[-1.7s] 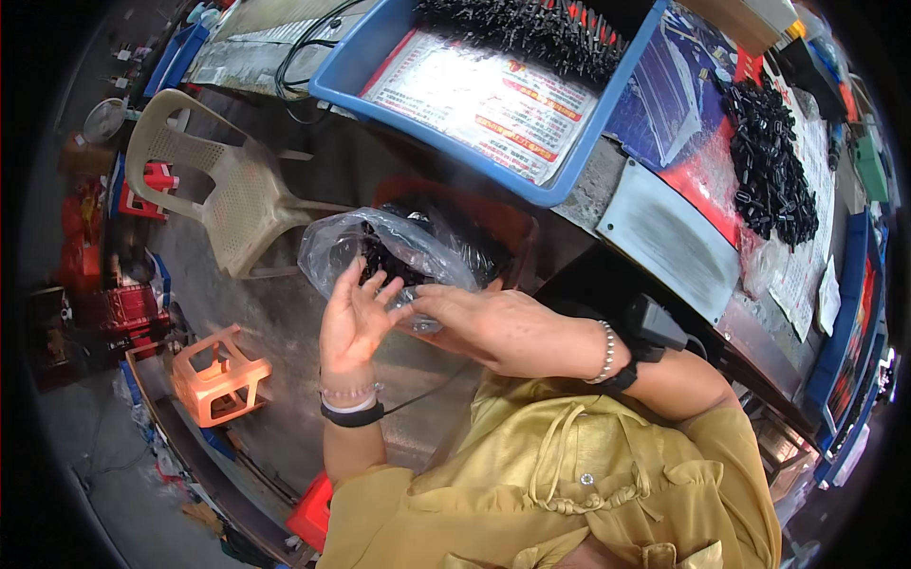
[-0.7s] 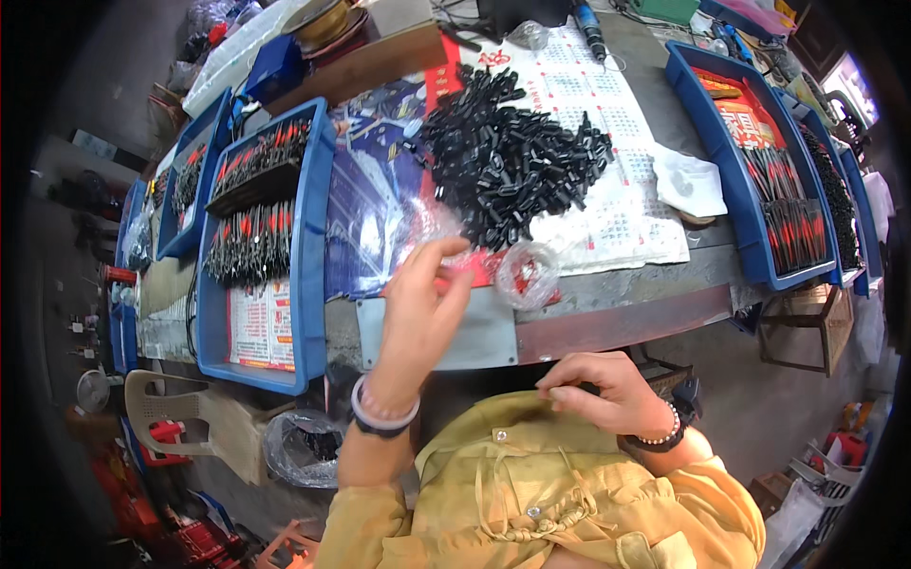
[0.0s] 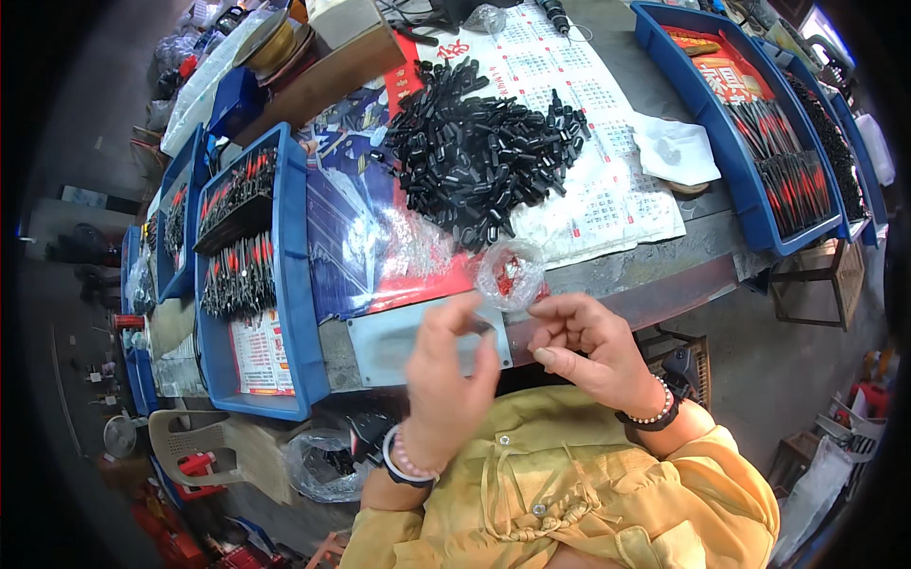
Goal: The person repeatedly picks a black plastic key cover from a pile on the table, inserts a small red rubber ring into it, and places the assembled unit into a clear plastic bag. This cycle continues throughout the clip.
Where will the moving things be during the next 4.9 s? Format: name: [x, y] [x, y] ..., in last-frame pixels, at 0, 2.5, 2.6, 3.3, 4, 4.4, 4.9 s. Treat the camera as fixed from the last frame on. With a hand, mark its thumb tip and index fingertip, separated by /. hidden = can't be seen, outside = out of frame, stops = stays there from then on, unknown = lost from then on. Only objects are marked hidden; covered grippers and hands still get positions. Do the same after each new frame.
black plastic key cover: hidden [485, 361] [486, 360] [493, 347] [502, 345] [506, 362] [505, 338]
left hand: [488, 337]/[473, 297] [477, 374]/[485, 350] [477, 373]/[486, 350] [478, 361]/[492, 342] [486, 359]/[486, 347] [499, 372]/[494, 339] [499, 355]/[494, 331]
right hand: [544, 348]/[533, 325] [514, 275]/[520, 268] [511, 277]/[517, 270] [520, 260]/[518, 257] [513, 321]/[502, 323] [522, 349]/[510, 336] [514, 344]/[520, 334]

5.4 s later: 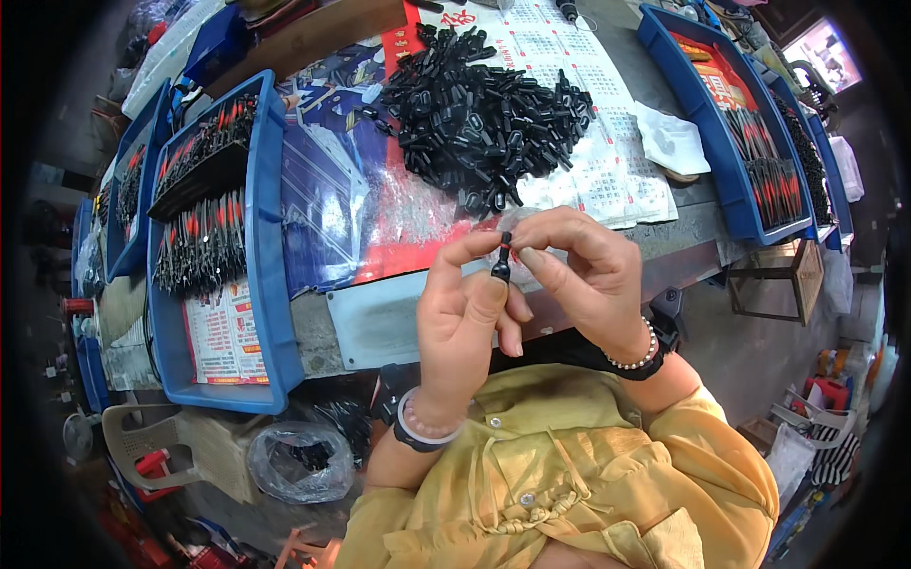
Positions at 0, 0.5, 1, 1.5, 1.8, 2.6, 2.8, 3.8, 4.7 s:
black plastic key cover: [503, 262] [501, 283] [507, 319] hidden hidden hidden hidden hidden hidden
black plastic key cover: hidden hidden hidden hidden hidden [438, 282] [467, 322] [472, 330] [494, 328]
small red rubber ring: [505, 246] [503, 280] hidden hidden hidden hidden hidden hidden hidden
left hand: [494, 277]/[491, 238] [489, 302]/[481, 279] [499, 316]/[503, 278] [456, 264]/[466, 240] [449, 212]/[435, 206] [435, 296]/[425, 291] [466, 328]/[455, 315] [480, 345]/[484, 322] [503, 341]/[506, 320]
right hand: [531, 255]/[525, 242] [525, 291]/[521, 281] [534, 301]/[528, 297] [564, 264]/[550, 257] [554, 284]/[544, 279] [510, 293]/[504, 257] [491, 337]/[472, 308] [518, 243]/[522, 241] [518, 256]/[520, 249]

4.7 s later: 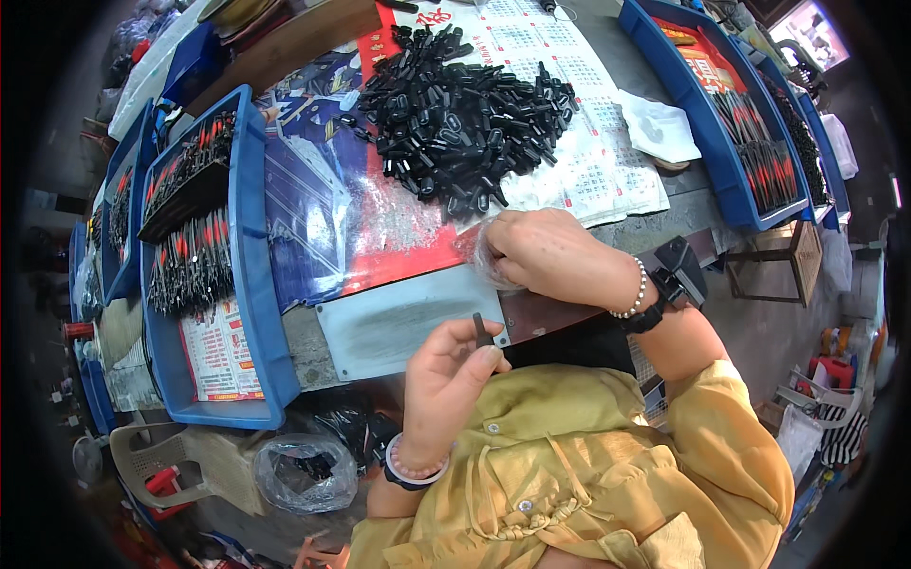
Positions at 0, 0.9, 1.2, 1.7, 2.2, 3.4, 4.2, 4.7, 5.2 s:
black plastic key cover: hidden [485, 351] [485, 357] [482, 372] [478, 373] [472, 372] [472, 374] [474, 372] [472, 356]
black plastic key cover: [483, 333] [511, 324] [509, 327] [513, 343] [502, 342] [497, 339] [501, 341] [503, 346] [495, 343]
small red rubber ring: hidden [500, 296] hidden hidden hidden [495, 325] [500, 328] [502, 349] hidden
left hand: [492, 346]/[495, 324] [518, 345]/[504, 327] [517, 349]/[502, 334] [516, 364]/[504, 343] [508, 362]/[483, 326] [501, 361]/[475, 328] [503, 369]/[475, 338] [500, 370]/[480, 348] [494, 348]/[477, 303]
right hand: [506, 257]/[507, 249] [511, 279]/[501, 285] [514, 297]/[504, 300] [512, 309]/[499, 310] [511, 333]/[503, 322] [509, 340]/[510, 319] [513, 340]/[512, 317] [519, 340]/[513, 336] [503, 326]/[488, 317]

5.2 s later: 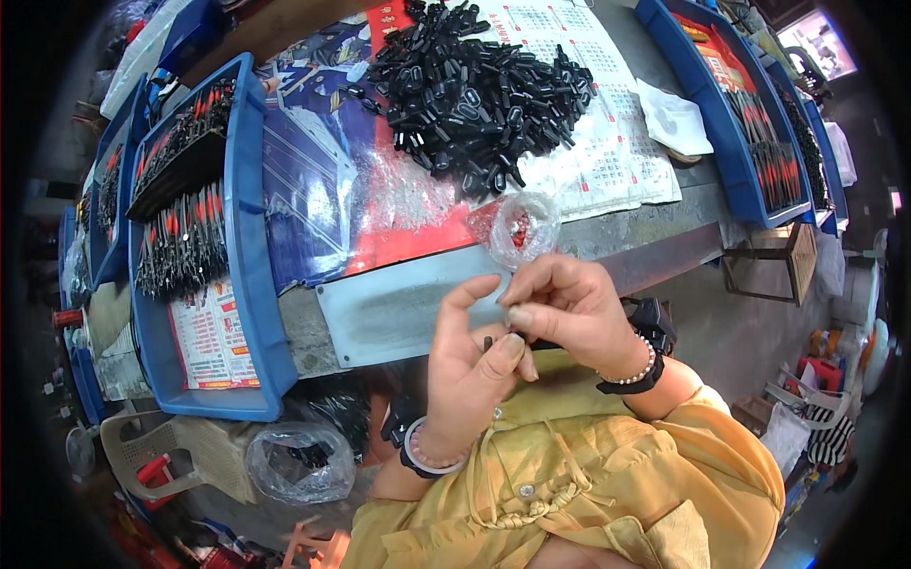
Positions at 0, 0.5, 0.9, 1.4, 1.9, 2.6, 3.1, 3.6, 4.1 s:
black plastic key cover: hidden hidden hidden [461, 271] [517, 324] [467, 337] [476, 334] [505, 320] [526, 325]
left hand: [513, 334]/[492, 286] [415, 243]/[433, 226] [447, 197]/[432, 192] [449, 305]/[439, 302] [520, 341]/[512, 291] [477, 343]/[471, 325] [476, 353]/[489, 315] [502, 337]/[510, 308] [518, 341]/[511, 330]
right hand: [524, 311]/[508, 301] [578, 278]/[567, 278] [572, 313]/[567, 308] [552, 306]/[537, 270] [546, 324]/[534, 308] [528, 236]/[530, 230] [530, 233]/[535, 226] [537, 218]/[529, 209] [528, 284]/[516, 284]

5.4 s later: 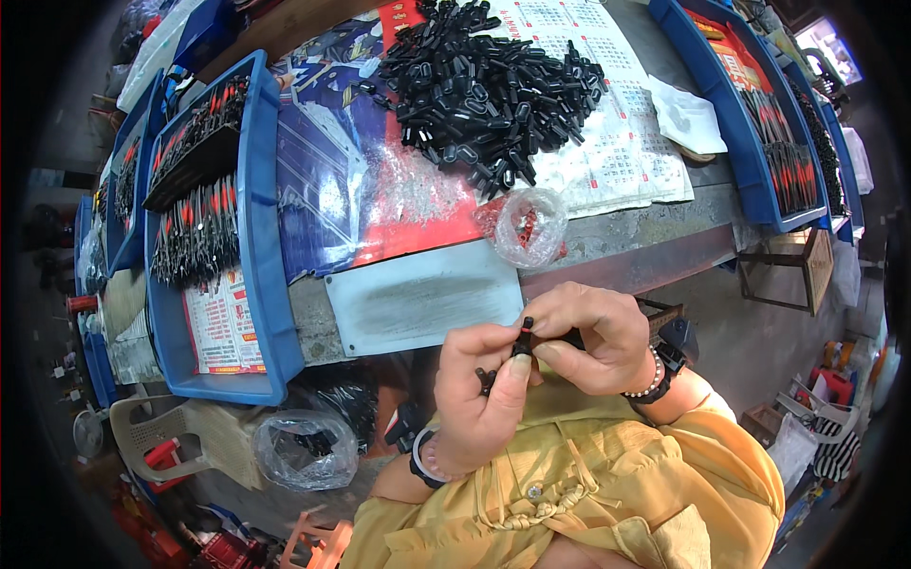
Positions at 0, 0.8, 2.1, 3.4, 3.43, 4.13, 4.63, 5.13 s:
black plastic key cover: [524, 339] [511, 310] hidden hidden hidden hidden hidden hidden
black plastic key cover: hidden hidden hidden [522, 328] [521, 326] [515, 316] [533, 294] [541, 304]
small red rubber ring: [527, 330] [511, 306] hidden hidden hidden hidden hidden hidden
left hand: [520, 362]/[504, 326] [494, 320]/[493, 295] [466, 311]/[486, 306] [526, 341]/[526, 309] [523, 340]/[525, 309] [504, 333]/[511, 304] [525, 315]/[524, 288] [536, 326]/[526, 299]
right hand: [536, 343]/[538, 331] [532, 318]/[523, 302] [478, 168]/[472, 153] [568, 262]/[565, 244] [565, 251]/[562, 237] [539, 221]/[536, 212] [542, 246]/[534, 247] [563, 282]/[554, 273]

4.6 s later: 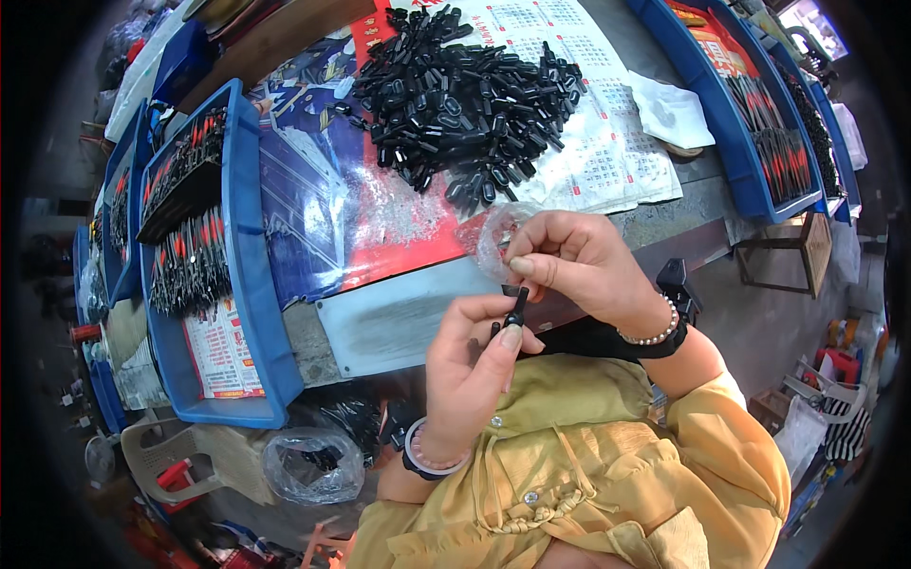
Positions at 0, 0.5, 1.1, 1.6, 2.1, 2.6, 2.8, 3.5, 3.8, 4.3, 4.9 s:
black plastic key cover: [517, 310] [525, 320] [523, 330] [515, 329] [513, 327] [494, 325] [496, 330] hidden hidden hidden hidden
black plastic key cover: hidden hidden hidden hidden hidden hidden hidden [548, 301] [536, 329] [510, 333] [507, 334]
small red rubber ring: hidden hidden hidden [518, 311] [515, 321] [490, 334] [496, 332] hidden hidden hidden hidden
left hand: [509, 332]/[507, 304] [521, 342]/[509, 316] [529, 350]/[512, 314] [516, 355]/[494, 306] [512, 351]/[496, 322] [485, 345]/[478, 320] [479, 342]/[495, 307] [493, 331]/[502, 324] [525, 345]/[520, 331] [501, 342]/[509, 336] [495, 343]/[506, 330]
right hand: [522, 263]/[514, 264] [545, 298]/[535, 290] [539, 321]/[544, 311] [531, 329]/[533, 301] [529, 330]/[528, 320] [516, 353]/[512, 341] [534, 284]/[529, 263] [552, 316]/[530, 280] [544, 327]/[521, 318] [523, 236]/[525, 230] [528, 244]/[526, 232]

